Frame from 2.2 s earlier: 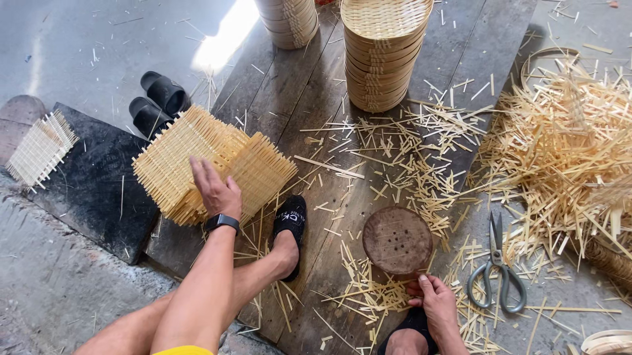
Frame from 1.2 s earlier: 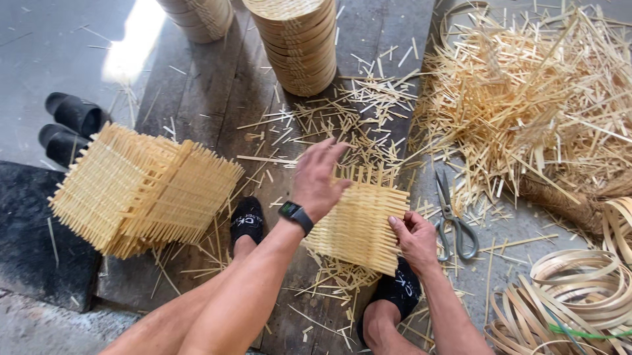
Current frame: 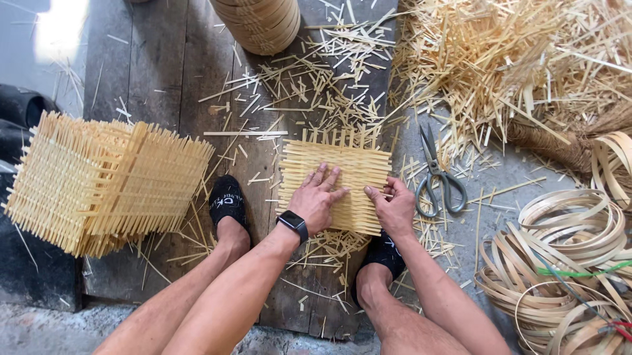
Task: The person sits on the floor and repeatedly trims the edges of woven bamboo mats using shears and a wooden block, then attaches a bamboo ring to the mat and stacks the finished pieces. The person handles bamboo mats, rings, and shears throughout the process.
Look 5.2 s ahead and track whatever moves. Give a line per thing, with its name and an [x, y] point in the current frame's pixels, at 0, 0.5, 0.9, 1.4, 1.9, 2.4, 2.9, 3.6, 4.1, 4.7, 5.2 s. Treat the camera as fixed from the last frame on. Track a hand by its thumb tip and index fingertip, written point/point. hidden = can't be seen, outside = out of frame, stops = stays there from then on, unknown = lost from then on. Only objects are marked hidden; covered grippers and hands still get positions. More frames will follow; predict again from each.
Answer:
woven bamboo mat: [334, 184] [334, 182] [353, 171] [359, 183] stops
bamboo ring: hidden hidden hidden [566, 287] [436, 213] [433, 207] [404, 191] [397, 173] [399, 222] [367, 198] [417, 323]
red plastic tie: [622, 328] [622, 328] [622, 328] [622, 328] outside outside outside outside outside stops
left hand: [325, 212]/[347, 189] [325, 213]/[346, 187] [350, 210]/[362, 171] [408, 224]/[400, 192] [381, 193]/[408, 198] [382, 184]/[406, 185] [353, 173]/[378, 173] [333, 160]/[358, 161] [347, 173]/[354, 194] [304, 154]/[315, 177] [369, 189]/[389, 243]
right hand: [368, 189]/[376, 179] [373, 187]/[389, 173] [529, 302]/[563, 294] [533, 318]/[543, 316] outside outside outside [538, 120]/[542, 107] [458, 176]/[444, 204] [390, 273]/[402, 249] [377, 275]/[376, 259]

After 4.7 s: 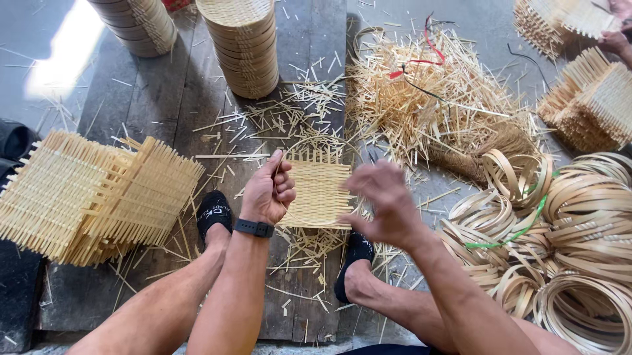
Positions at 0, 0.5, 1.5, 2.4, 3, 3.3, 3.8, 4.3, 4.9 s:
bamboo ring: [321, 182] [362, 245] [341, 203] [317, 193] [304, 195] [303, 195] [305, 200] stops
left hand: [276, 151]/[283, 168] [325, 159]/[339, 204] [308, 162]/[311, 178] [286, 172]/[287, 176] [276, 190]/[275, 182] [276, 192]/[273, 188] [276, 197]/[273, 191] [277, 191]/[271, 191] [306, 176]/[306, 171]
right hand: [343, 211]/[348, 190] [334, 209]/[334, 194] [386, 171]/[371, 188] [356, 190]/[356, 186] [332, 192]/[335, 188] [335, 191]/[335, 188] [335, 193]/[334, 192] [333, 194]/[334, 192] [296, 240]/[297, 199]

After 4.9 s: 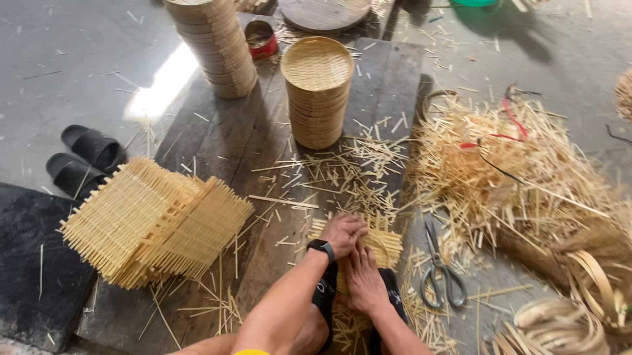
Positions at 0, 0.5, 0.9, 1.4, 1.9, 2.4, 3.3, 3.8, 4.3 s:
woven bamboo mat: [363, 248] [366, 251] [357, 261] [360, 260] [366, 274] [358, 267] [356, 263] [357, 261] [362, 264]
bamboo ring: [360, 255] [365, 258] [358, 263] [360, 260] [364, 273] [358, 267] [356, 263] [357, 261] [362, 264]
round wooden block with handle: hidden hidden hidden hidden [364, 272] [363, 266] [361, 264] [358, 260] [363, 264]
metal shears: [438, 266] [438, 266] [438, 266] [438, 266] [438, 266] [450, 263] [417, 278] [422, 264] [423, 263]
left hand: [362, 229]/[363, 223] [362, 225]/[363, 227] [361, 225]/[360, 229] [376, 245]/[370, 228] [353, 305]/[358, 295] [371, 282]/[363, 242] [359, 282]/[366, 245] [382, 278]/[373, 247] [378, 286]/[380, 255]
right hand: [341, 297]/[349, 253] [346, 274]/[345, 252] [369, 232]/[369, 231] [429, 237]/[425, 234] [455, 296]/[457, 289] [427, 287]/[450, 276] [383, 306]/[391, 322] [405, 298]/[420, 290] [410, 285]/[422, 286]

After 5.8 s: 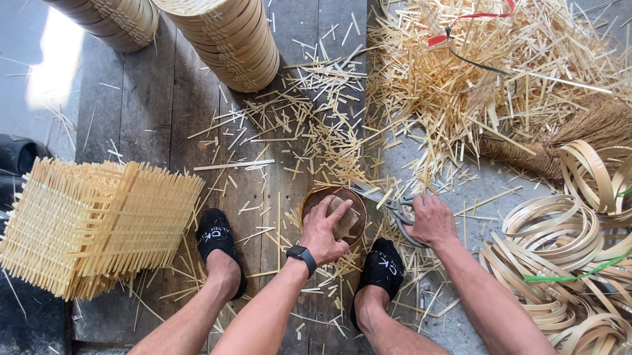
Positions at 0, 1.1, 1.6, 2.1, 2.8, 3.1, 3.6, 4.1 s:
bamboo ring: [333, 216] [333, 221] [332, 219] [330, 221] [333, 219] [344, 227] stops
round wooden block with handle: [337, 216] [336, 223] [335, 221] [332, 223] [336, 220] [344, 229] stops
metal shears: [393, 205] [378, 207] [380, 206] [382, 206] [403, 193] [421, 192] [437, 191] [437, 191]
left hand: [341, 244]/[349, 201] [328, 246]/[358, 226] [338, 243]/[336, 197] [334, 247]/[341, 193] [342, 243]/[344, 199] [338, 202]/[322, 186] [340, 195]/[333, 193] [315, 218]/[311, 214]
right hand: [401, 215]/[418, 206] [390, 216]/[401, 212] [397, 214]/[404, 209] [399, 210]/[407, 208] [406, 210]/[429, 208] [407, 215]/[422, 202] [365, 215]/[367, 214] [371, 228]/[374, 226]

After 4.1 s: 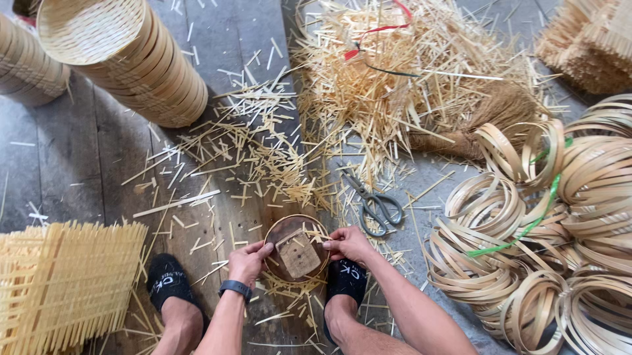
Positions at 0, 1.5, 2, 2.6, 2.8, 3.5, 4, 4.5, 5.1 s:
woven bamboo mat: hidden [305, 232] [315, 231] [278, 230] [270, 233] [279, 209] outside [111, 11] [101, 10]
bamboo ring: [297, 248] [305, 228] [315, 228] [278, 230] [270, 233] [279, 209] outside [111, 11] [101, 10]
round wooden block with handle: [297, 249] [319, 249] [326, 251] [371, 227] [396, 215] [398, 222] [397, 227] [402, 232] [380, 221]
left hand: [268, 247]/[264, 244] [293, 233]/[292, 215] [308, 225]/[303, 213] [249, 206]/[256, 214] [260, 213]/[236, 201] [276, 247]/[286, 233] [84, 45]/[109, 43] [106, 60]/[121, 59] [277, 172]/[264, 152]
right hand: [325, 245]/[328, 241] [311, 235]/[311, 236] [324, 233]/[317, 230] [373, 218]/[369, 207] [383, 220]/[410, 199] [388, 229]/[411, 206] [392, 233]/[418, 210] [398, 237]/[420, 214] [376, 222]/[386, 203]

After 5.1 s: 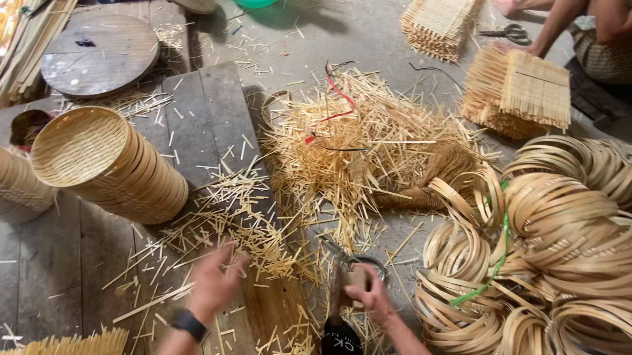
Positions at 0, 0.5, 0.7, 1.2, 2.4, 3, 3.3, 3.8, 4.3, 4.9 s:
round wooden block with handle: [347, 288] [264, 317] [262, 325] [262, 325] [262, 325] hidden hidden hidden hidden hidden
woven bamboo mat: hidden hidden hidden hidden outside outside [255, 317] [254, 318] [255, 318] [242, 307]
woven bamboo mat: hidden hidden hidden hidden [165, 335] [129, 276] stops
left hand: [246, 259]/[233, 241] [218, 317]/[207, 304] [189, 318]/[176, 301] [347, 329]/[341, 311] outside [209, 304]/[214, 294] [211, 324]/[173, 315] [221, 335]/[216, 325] outside [255, 342]/[258, 341]
right hand: [346, 289]/[354, 268] [283, 308]/[296, 313] [300, 334]/[305, 334] [314, 350]/[313, 336] [302, 302]/[303, 291] [280, 323]/[279, 313] [300, 303]/[304, 300] [291, 310]/[302, 300] [292, 311]/[303, 305] [387, 272]/[393, 268]

